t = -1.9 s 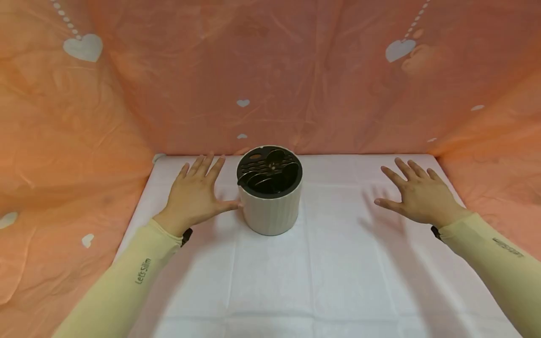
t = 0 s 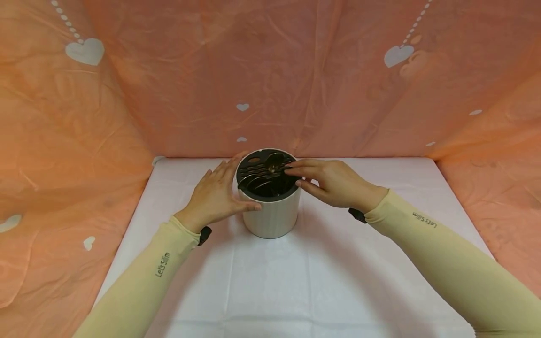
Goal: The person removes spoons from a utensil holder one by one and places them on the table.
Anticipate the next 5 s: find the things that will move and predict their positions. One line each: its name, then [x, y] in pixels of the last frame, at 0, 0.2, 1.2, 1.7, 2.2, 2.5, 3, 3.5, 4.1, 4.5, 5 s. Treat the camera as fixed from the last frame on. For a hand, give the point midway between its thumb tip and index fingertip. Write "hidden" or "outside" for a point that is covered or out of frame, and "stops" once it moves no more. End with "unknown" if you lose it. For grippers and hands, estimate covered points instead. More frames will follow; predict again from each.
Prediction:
silver spoon with white handle: [290, 177] [291, 175] [292, 168] [312, 135] [332, 162] [334, 170] [324, 191] [314, 201] [310, 203] [309, 205] [312, 210]
right hand: [289, 179] [290, 176] [297, 151] [332, 109] [339, 137] [337, 152] [322, 170] [312, 180] [308, 183] [307, 185] [308, 189]

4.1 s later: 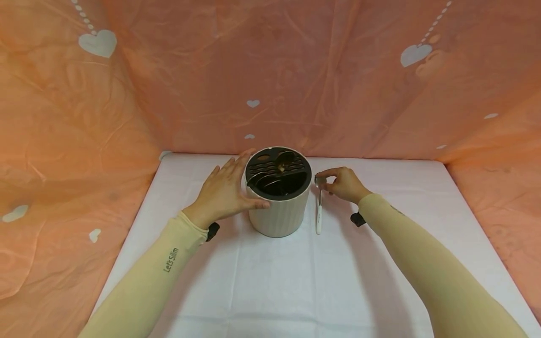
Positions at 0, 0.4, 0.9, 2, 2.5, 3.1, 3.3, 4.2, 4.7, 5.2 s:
long copper-gold spoon: [285, 162] [285, 162] [285, 162] [285, 162] [285, 162] [285, 162] [285, 162] [284, 164] [285, 160] [293, 153]
right hand: [316, 183] [315, 185] [315, 189] [333, 174] [329, 159] [299, 164] [290, 166] [281, 164] [284, 157] [297, 136]

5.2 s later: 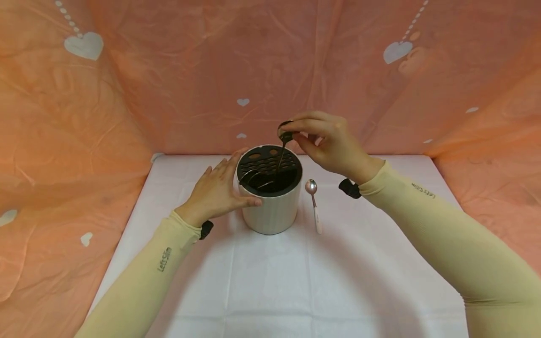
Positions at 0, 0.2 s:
right hand: [285, 133] [296, 122]

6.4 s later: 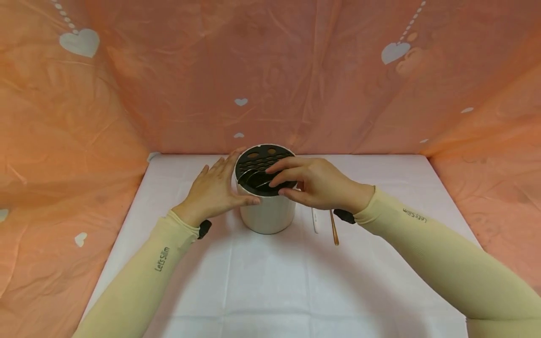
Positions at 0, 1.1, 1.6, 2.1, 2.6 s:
silver spoon with black handle: hidden [283, 171] [289, 168] [293, 162] [306, 144]
right hand: [274, 190] [283, 170] [289, 164] [290, 154] [316, 121]

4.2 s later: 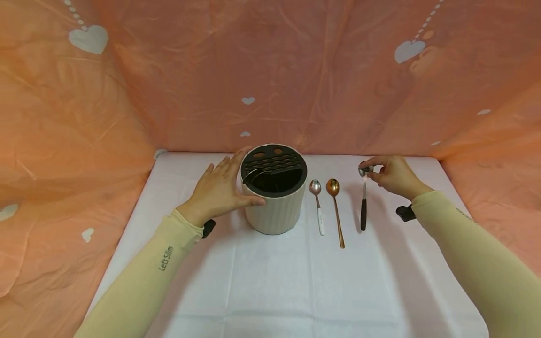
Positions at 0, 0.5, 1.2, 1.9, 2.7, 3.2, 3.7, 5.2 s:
silver spoon with black handle: [364, 196] [360, 206] [356, 210] stops
right hand: [360, 173] [355, 182] [350, 188] [347, 188] [354, 189] [361, 177] [332, 163] [268, 182]

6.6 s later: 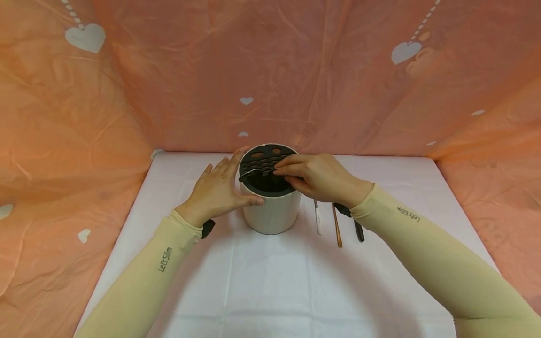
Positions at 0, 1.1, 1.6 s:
gold spoon with dark green handle: [280, 178] [283, 168] [296, 149]
right hand: [278, 177] [282, 163] [306, 131]

